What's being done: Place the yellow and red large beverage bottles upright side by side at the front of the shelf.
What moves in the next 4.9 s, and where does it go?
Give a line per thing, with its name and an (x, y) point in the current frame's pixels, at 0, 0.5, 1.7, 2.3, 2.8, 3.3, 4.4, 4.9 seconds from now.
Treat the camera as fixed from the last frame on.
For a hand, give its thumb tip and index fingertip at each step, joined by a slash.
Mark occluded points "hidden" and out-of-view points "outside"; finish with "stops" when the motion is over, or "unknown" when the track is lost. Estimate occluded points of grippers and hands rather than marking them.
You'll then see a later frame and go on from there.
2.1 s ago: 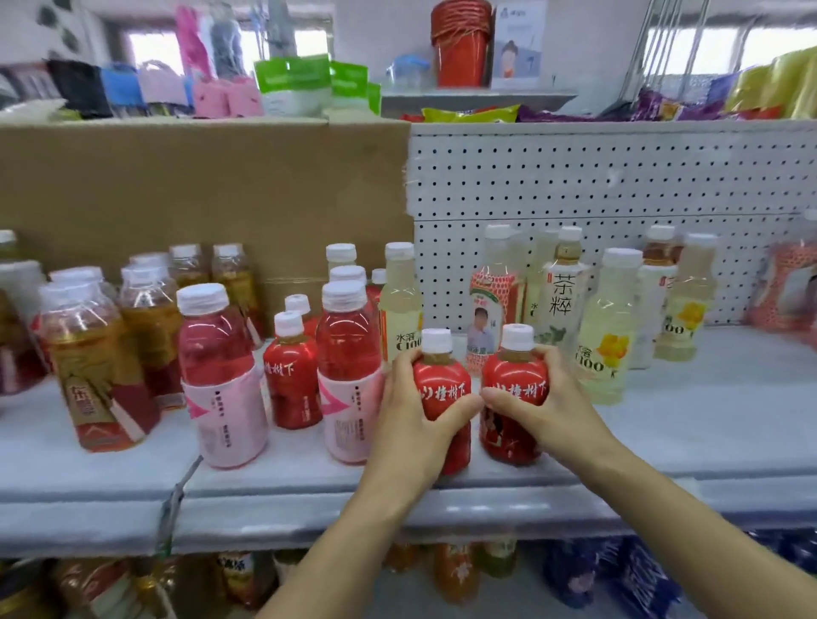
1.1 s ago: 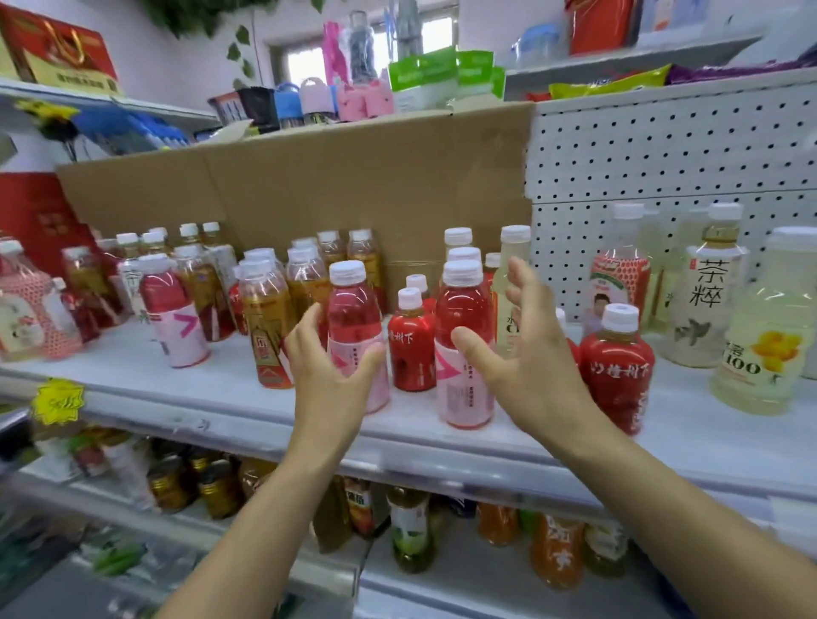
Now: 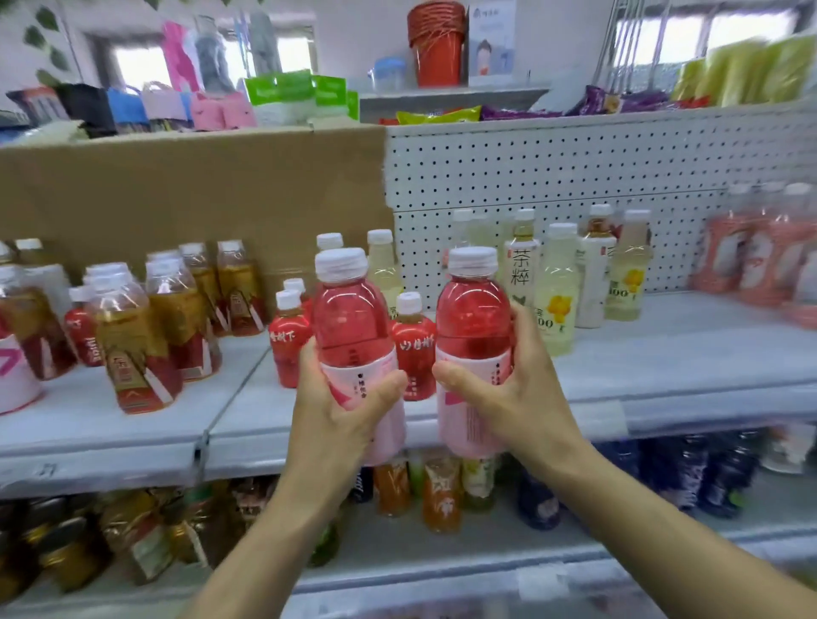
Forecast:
pink vitamin water bottle: (357, 357) (656, 391) (680, 275) (690, 267) stops
pink vitamin water bottle: (474, 354) (816, 386) (702, 262) (706, 257) stops
pale yellow C100 bottle: (557, 290) (557, 290) (557, 290) (557, 290) (557, 290) (562, 291) (512, 295) (512, 297)
pale yellow C100 bottle: (628, 267) (628, 267) (628, 267) (628, 267) (628, 267) (632, 262) (568, 282) (572, 284)
white tea bottle with green leaf label: (521, 262) (521, 262) (521, 262) (521, 262) (521, 262) (521, 262) (521, 262) (562, 237)
left hand: (411, 377)/(358, 320) (730, 415)/(638, 359) (712, 295)/(660, 260) (620, 203)/(608, 182) (585, 184)/(572, 178) (603, 238)/(588, 237) (533, 247)/(520, 220) (525, 252)/(523, 224)
right hand: (434, 370)/(474, 302) (753, 396)/(775, 333) (692, 258)/(704, 223) (666, 255)/(654, 234) (624, 209)/(608, 200) (632, 222)/(620, 213) (548, 226)/(546, 236) (549, 219)/(539, 215)

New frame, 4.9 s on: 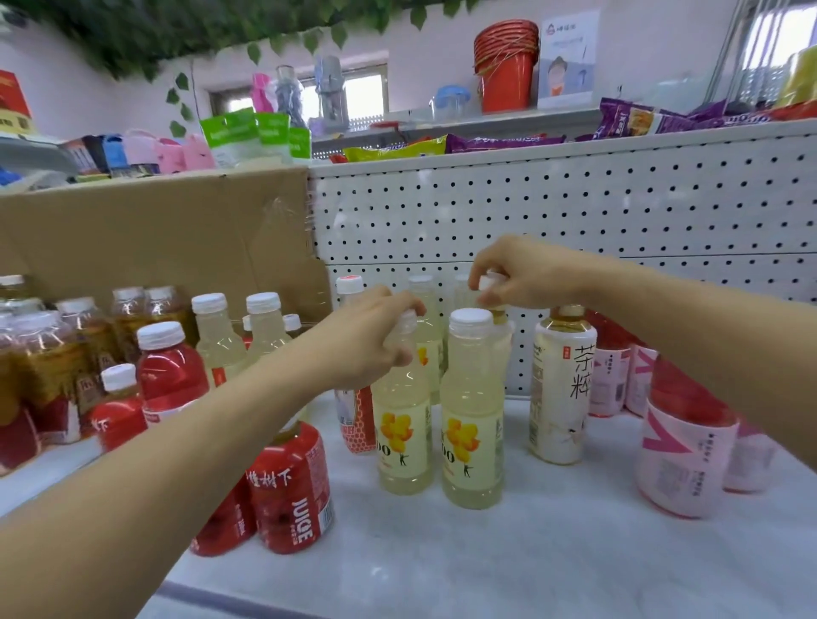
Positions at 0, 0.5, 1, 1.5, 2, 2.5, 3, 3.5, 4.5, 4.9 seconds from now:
pale yellow C100 bottle: (402, 408) (426, 369) (418, 357) (418, 357) (418, 357) (418, 357) hidden hidden hidden hidden
pale yellow C100 bottle: (472, 411) (472, 411) (461, 398) (461, 378) (461, 378) (461, 378) hidden hidden hidden hidden
white tea bottle with green leaf label: (495, 325) (587, 423) (593, 422) (606, 425) (665, 444) (778, 577) outside outside outside outside
white tea bottle with pale flower label: (562, 380) (562, 380) (562, 380) (558, 359) (560, 392) (538, 520) outside outside outside outside
left hand: (415, 348)/(429, 303) (439, 299)/(447, 275) (479, 360)/(485, 313) (589, 326)/(559, 304) (607, 391)/(563, 348) (633, 529)/(538, 429) outside outside outside outside
right hand: (474, 297)/(466, 288) (560, 329)/(550, 324) (568, 346)/(571, 309) (568, 424)/(603, 348) (617, 450)/(661, 401) (695, 568)/(735, 474) outside outside outside outside

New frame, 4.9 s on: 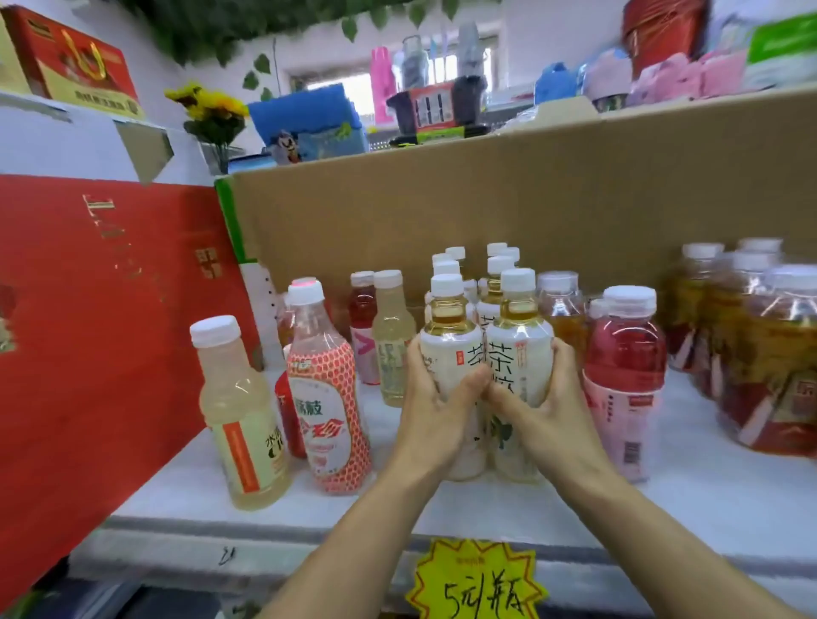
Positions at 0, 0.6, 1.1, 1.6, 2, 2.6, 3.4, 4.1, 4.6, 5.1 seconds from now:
pale yellow C100 bottle: (240, 415) (240, 415) (240, 410) (241, 412) (363, 471) hidden hidden outside outside outside
red patterned lychee soda bottle: (327, 389) (327, 389) (329, 387) (349, 380) (504, 424) hidden hidden outside outside outside
left hand: (486, 372)/(449, 334) (411, 445)/(377, 375) (282, 424)/(216, 385) (285, 419)/(244, 381) (416, 492)/(378, 422) unknown
right hand: (480, 381)/(522, 330) (462, 402)/(485, 326) (283, 440)/(346, 367) (306, 433)/(342, 387) (462, 495)/(500, 428) unknown

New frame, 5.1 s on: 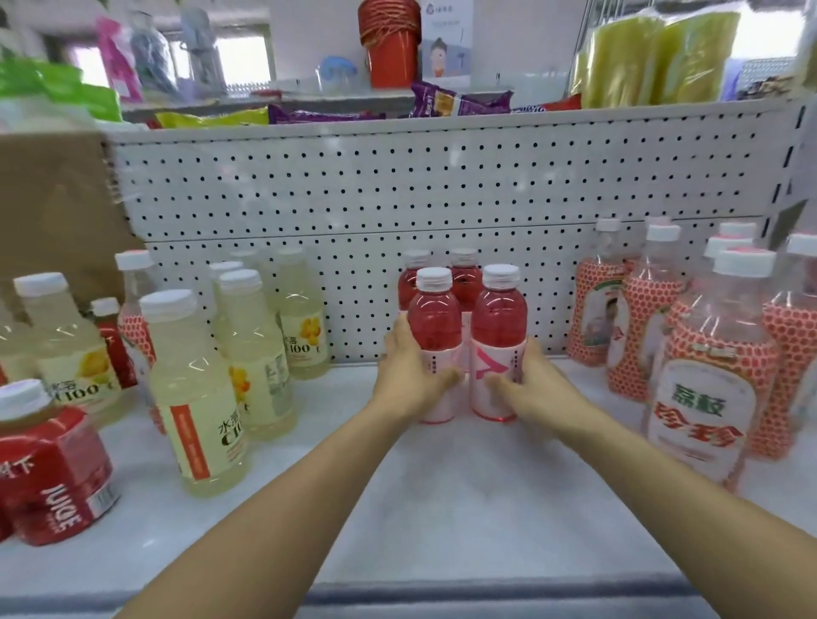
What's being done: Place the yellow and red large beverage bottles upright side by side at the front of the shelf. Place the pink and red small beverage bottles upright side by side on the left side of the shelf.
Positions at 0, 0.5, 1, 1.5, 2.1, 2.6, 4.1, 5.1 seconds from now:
pink vitamin water bottle: (434, 342) (409, 330) stops
pink vitamin water bottle: (498, 342) (463, 328) stops
pale yellow C100 bottle: (197, 396) (197, 396) (234, 382) (246, 356) (233, 351) stops
red patterned lychee soda bottle: (139, 332) (139, 332) (139, 332) (150, 348) (139, 343) (187, 385) (202, 384) (202, 384)
pale yellow C100 bottle: (70, 351) (70, 351) (70, 351) (70, 351) (69, 350) (165, 364) (172, 353) (172, 353)
pale yellow C100 bottle: outside outside outside outside outside outside (150, 331) (148, 330)
left hand: (462, 372)/(417, 316) (365, 389)/(305, 304) (225, 407)/(223, 338) (159, 297)/(155, 284) (56, 299)/(79, 273) (156, 301)/(183, 272) (163, 288)/(185, 262) outside
right hand: (483, 377)/(506, 353) (435, 342)/(453, 285) (208, 423)/(270, 346) (199, 399)/(297, 329) (106, 275)/(121, 256) (173, 306)/(172, 279) (160, 293)/(187, 265) (95, 365)/(173, 303)

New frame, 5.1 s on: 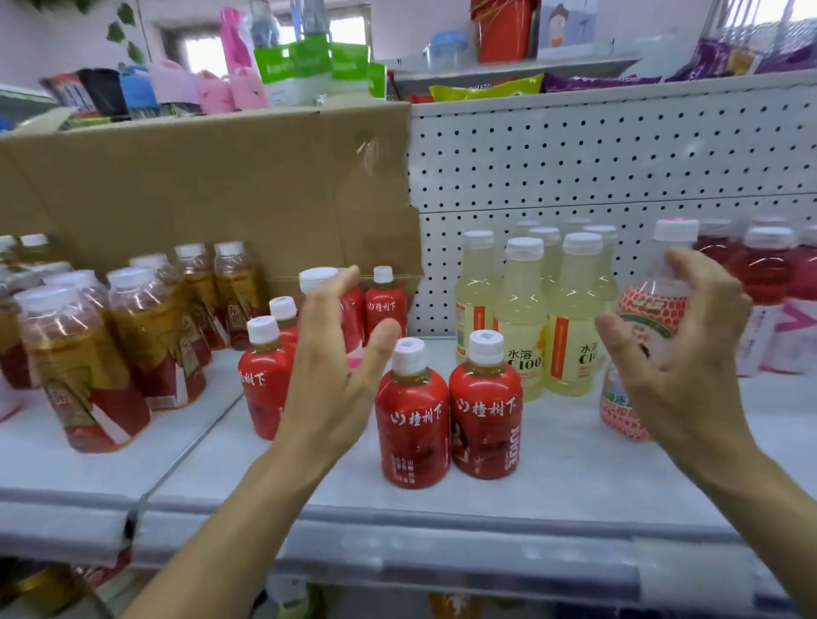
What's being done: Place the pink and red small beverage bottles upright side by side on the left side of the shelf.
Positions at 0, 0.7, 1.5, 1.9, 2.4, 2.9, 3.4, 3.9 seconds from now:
small red juice bottle: (412, 417) (423, 380) (350, 329) stops
small red juice bottle: (485, 408) (485, 403) (407, 360) (383, 342) stops
red patterned lychee soda bottle: (645, 338) (645, 338) (645, 338) (645, 338) (645, 338) (645, 338) (650, 336) outside
pink vitamin water bottle: (334, 313) (334, 313) (332, 347) (318, 355) (373, 402) (739, 411) outside hidden
left hand: (394, 316)/(359, 265) (436, 352)/(438, 303) (373, 292)/(363, 283) (363, 295)/(346, 283) (350, 374)/(373, 330) (640, 398)/(575, 328) (704, 388)/(613, 323) outside
right hand: (599, 316)/(658, 259) (441, 412)/(471, 338) (379, 363)/(396, 324) (381, 389)/(360, 325) (355, 426)/(382, 361) (692, 440)/(722, 377) (773, 363)/(809, 326) outside

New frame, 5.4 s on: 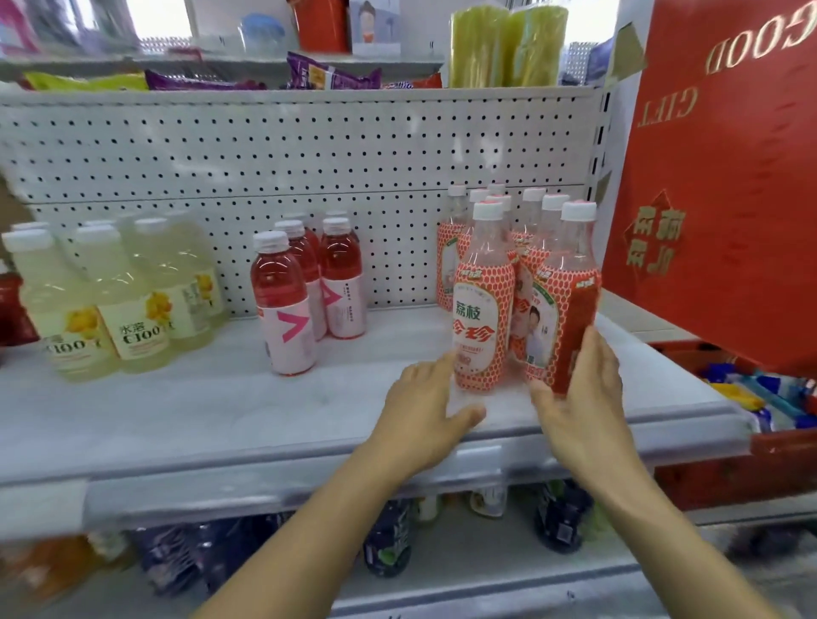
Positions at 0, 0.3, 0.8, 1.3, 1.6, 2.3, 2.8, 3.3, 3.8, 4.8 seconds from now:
left hand: (484, 404)/(463, 343) (350, 541)/(359, 490) outside outside outside outside outside outside outside outside
right hand: (535, 381)/(583, 320) (378, 518)/(367, 475) outside outside outside outside outside outside outside outside

